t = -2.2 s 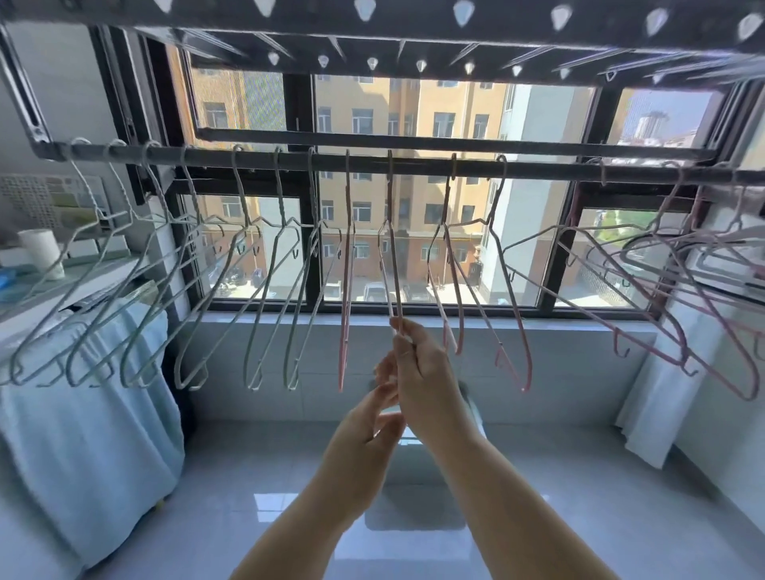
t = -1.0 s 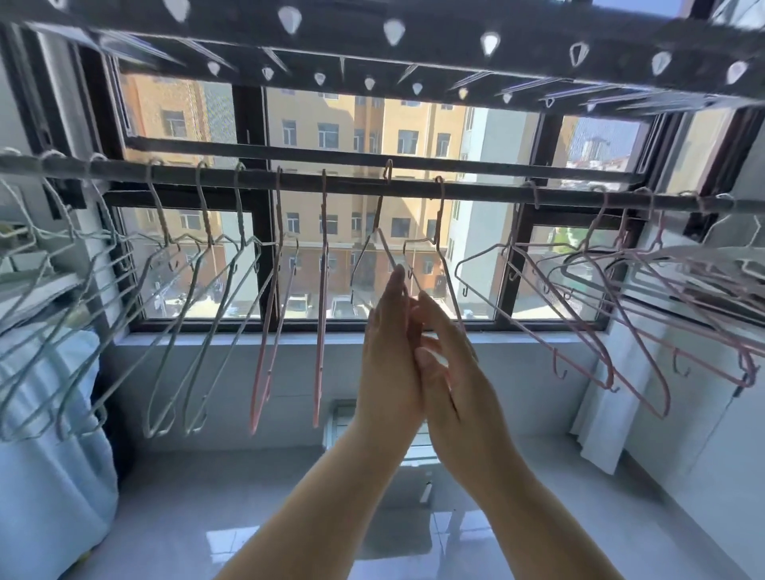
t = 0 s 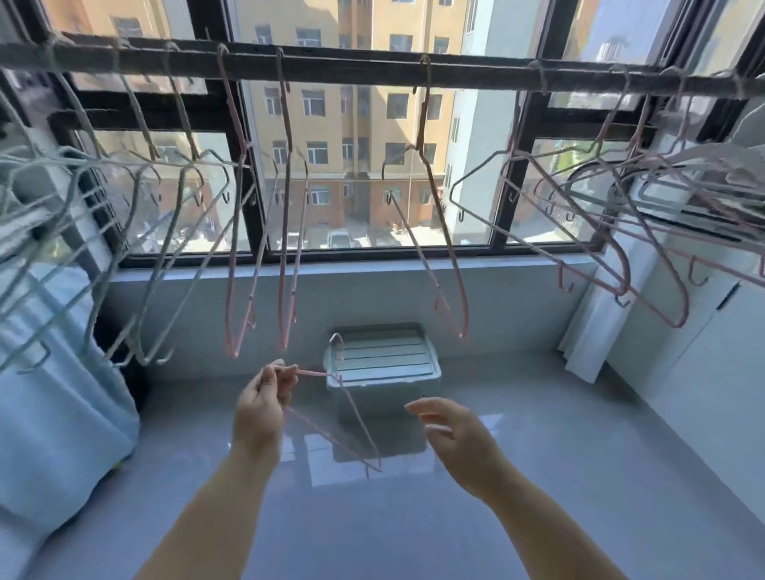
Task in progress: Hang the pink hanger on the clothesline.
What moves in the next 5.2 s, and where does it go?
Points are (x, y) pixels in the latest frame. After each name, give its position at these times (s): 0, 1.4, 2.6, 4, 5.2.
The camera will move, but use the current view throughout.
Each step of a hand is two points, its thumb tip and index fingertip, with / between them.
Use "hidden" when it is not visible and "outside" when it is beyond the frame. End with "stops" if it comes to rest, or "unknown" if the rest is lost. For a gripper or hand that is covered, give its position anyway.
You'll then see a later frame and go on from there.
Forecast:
pink wire hanger: (332, 413) (361, 383) (357, 214) (350, 237) (350, 237)
pink wire hanger: (433, 233) (433, 233) (433, 233) (403, 219) (415, 233)
pink wire hanger: (538, 221) (538, 221) (538, 221) (538, 221) (479, 207)
left hand: (269, 367)/(291, 360) (390, 478)/(383, 416) (373, 309)/(358, 259) (445, 324)/(413, 258) (501, 277)/(489, 232)
right hand: (433, 432)/(403, 410) (370, 410)/(356, 407) (343, 252)/(338, 236) (421, 258)/(415, 238) (542, 210)/(524, 199)

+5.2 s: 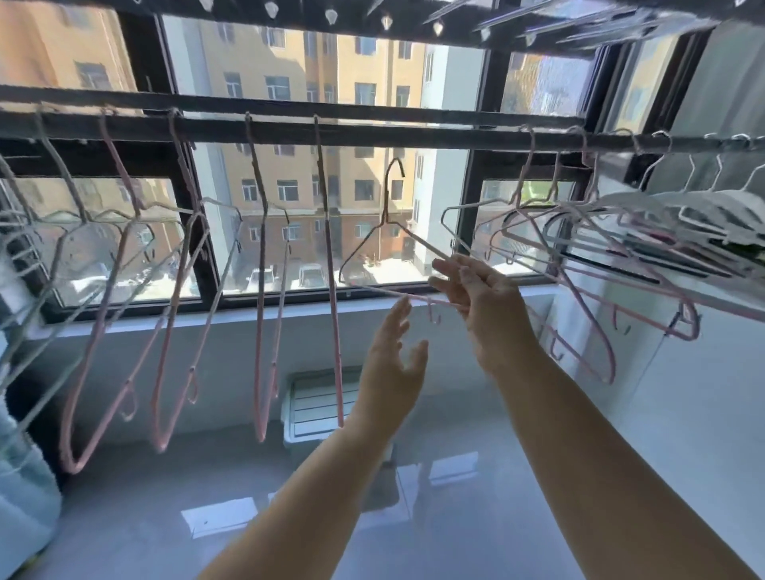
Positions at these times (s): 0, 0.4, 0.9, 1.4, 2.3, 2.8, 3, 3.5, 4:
pink wire hanger: (400, 265) (398, 376) (412, 431) (359, 393) (436, 251) (413, 267) (405, 280) (406, 292) (406, 292)
left hand: (425, 341)/(411, 293) (347, 370)/(313, 330) (317, 453)/(325, 468) (358, 437)/(377, 428) (474, 293)/(461, 270) (441, 306)/(442, 290) (444, 307)/(435, 291) (632, 364)/(602, 301) (624, 371)/(627, 349)
right hand: (462, 269)/(445, 256) (517, 378)/(492, 371) (546, 396)/(530, 392) (466, 528)/(445, 490) (470, 388)/(471, 348) (454, 386)/(446, 351) (481, 396)/(469, 335) (613, 323)/(606, 281) (590, 319)/(573, 297)

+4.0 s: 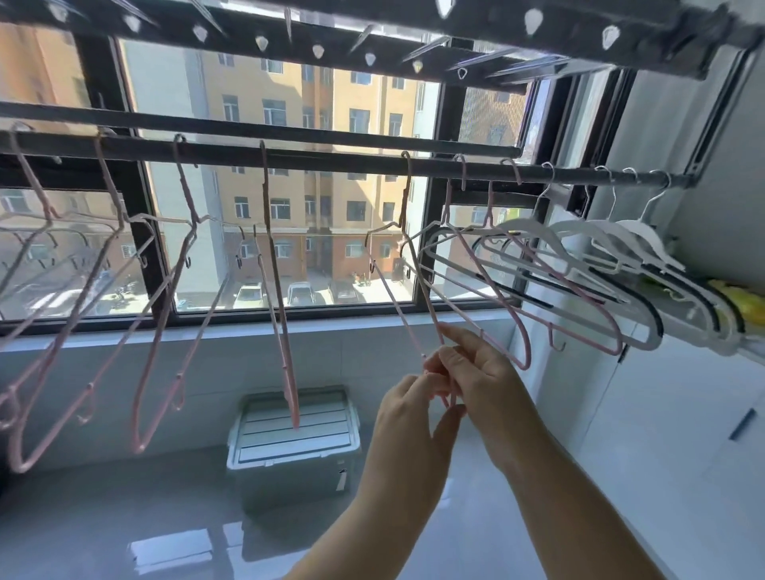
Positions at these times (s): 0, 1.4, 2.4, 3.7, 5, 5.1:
pink wire hanger: (412, 305) (331, 302) (344, 309) stops
pink wire hanger: (476, 287) (476, 287) (454, 281) (416, 458) (461, 318) (464, 297)
left hand: (465, 401)/(470, 378) (384, 416)/(395, 395) (495, 382)/(468, 320) (344, 459)/(355, 463) (499, 361)/(478, 324) (506, 350)/(496, 316)
right hand: (440, 346)/(429, 322) (359, 346)/(337, 322) (489, 301)/(472, 305) (542, 428)/(535, 437) (506, 437)/(506, 410) (502, 399)/(498, 378)

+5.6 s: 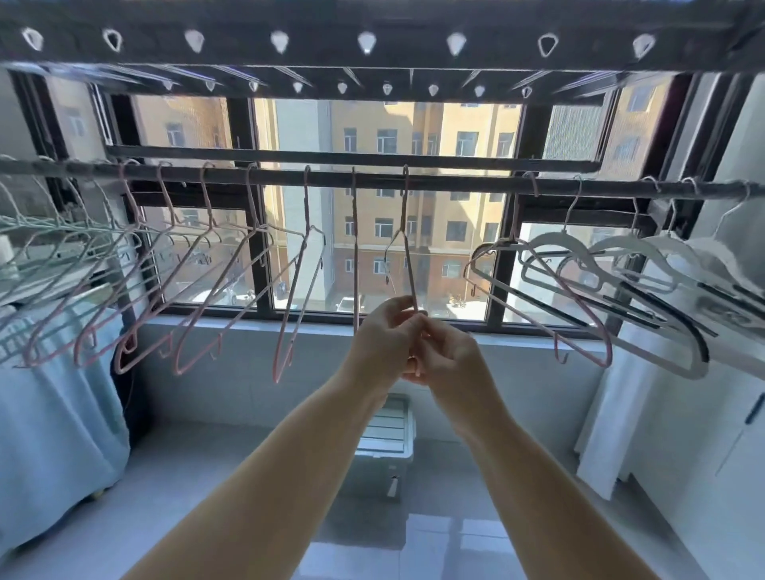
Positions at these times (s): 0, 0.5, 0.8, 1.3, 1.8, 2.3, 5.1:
pink wire hanger: (404, 281) (415, 294) (400, 304) stops
pink wire hanger: (540, 299) (540, 299) (540, 299) (509, 279) (484, 254) (476, 367) hidden
left hand: (423, 315)/(422, 298) (449, 360)/(428, 313) (484, 344)/(468, 289) (564, 355)/(550, 312) (524, 344)/(508, 285) (455, 372)/(428, 337) unknown
right hand: (411, 336)/(391, 324) (461, 369)/(461, 323) (599, 327)/(613, 294) (552, 306)/(537, 297) (526, 268)/(512, 260) (566, 366)/(544, 363) unknown

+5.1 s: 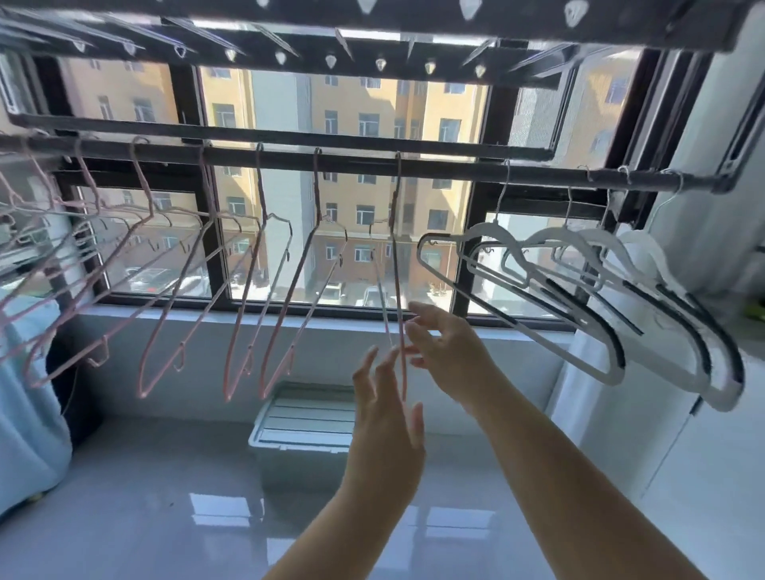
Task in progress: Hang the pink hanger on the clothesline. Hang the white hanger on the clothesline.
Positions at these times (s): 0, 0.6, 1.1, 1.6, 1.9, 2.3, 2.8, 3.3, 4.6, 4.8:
white hanger with black grips: (526, 299) (483, 287) stops
white hanger with black grips: (592, 299) (592, 299) (592, 299) (573, 290) (542, 284) (508, 419) (499, 471) (488, 451) (556, 287) (537, 267)

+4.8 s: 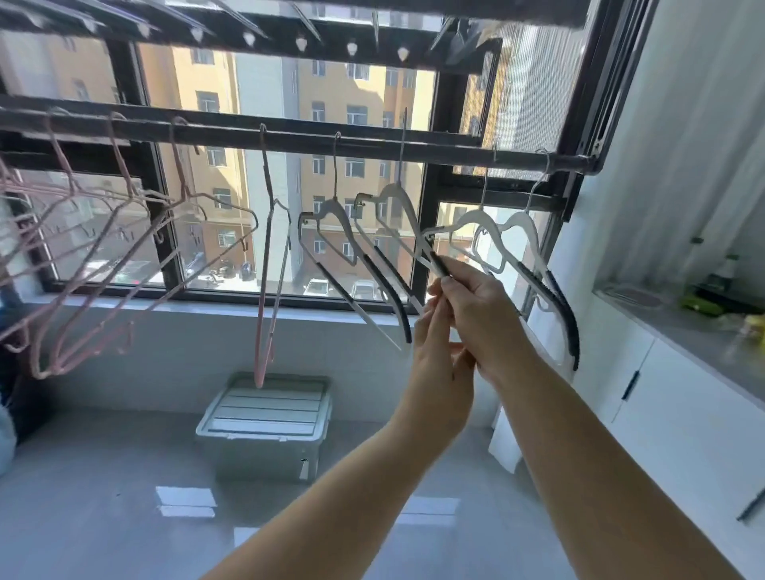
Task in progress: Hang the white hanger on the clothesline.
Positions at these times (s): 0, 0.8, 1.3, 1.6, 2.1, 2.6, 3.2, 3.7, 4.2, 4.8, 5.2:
white hanger with black grips: (406, 245) (398, 266) (403, 274) stops
white hanger with black grips: (502, 269) (502, 269) (484, 275) (473, 266) (448, 265) (424, 394) (397, 476) (359, 463) (420, 464) (469, 400) (476, 314)
left hand: (461, 348)/(450, 289) (457, 353)/(443, 296) (555, 377)/(537, 312) (538, 379)/(544, 340) (494, 375)/(451, 309) (416, 429)/(390, 385) (320, 453)/(317, 466) (319, 480)/(334, 473) (425, 483)/(433, 475) (525, 463)/(529, 457) (539, 375)/(536, 350)
right hand: (443, 278)/(423, 257) (438, 279)/(432, 270) (513, 300)/(518, 271) (494, 280)/(480, 282) (461, 263)/(448, 277) (490, 402)/(475, 399) (516, 469)/(509, 465) (453, 513)/(435, 483) (406, 511)/(405, 490) (515, 494)/(508, 455) (531, 404)/(513, 376)

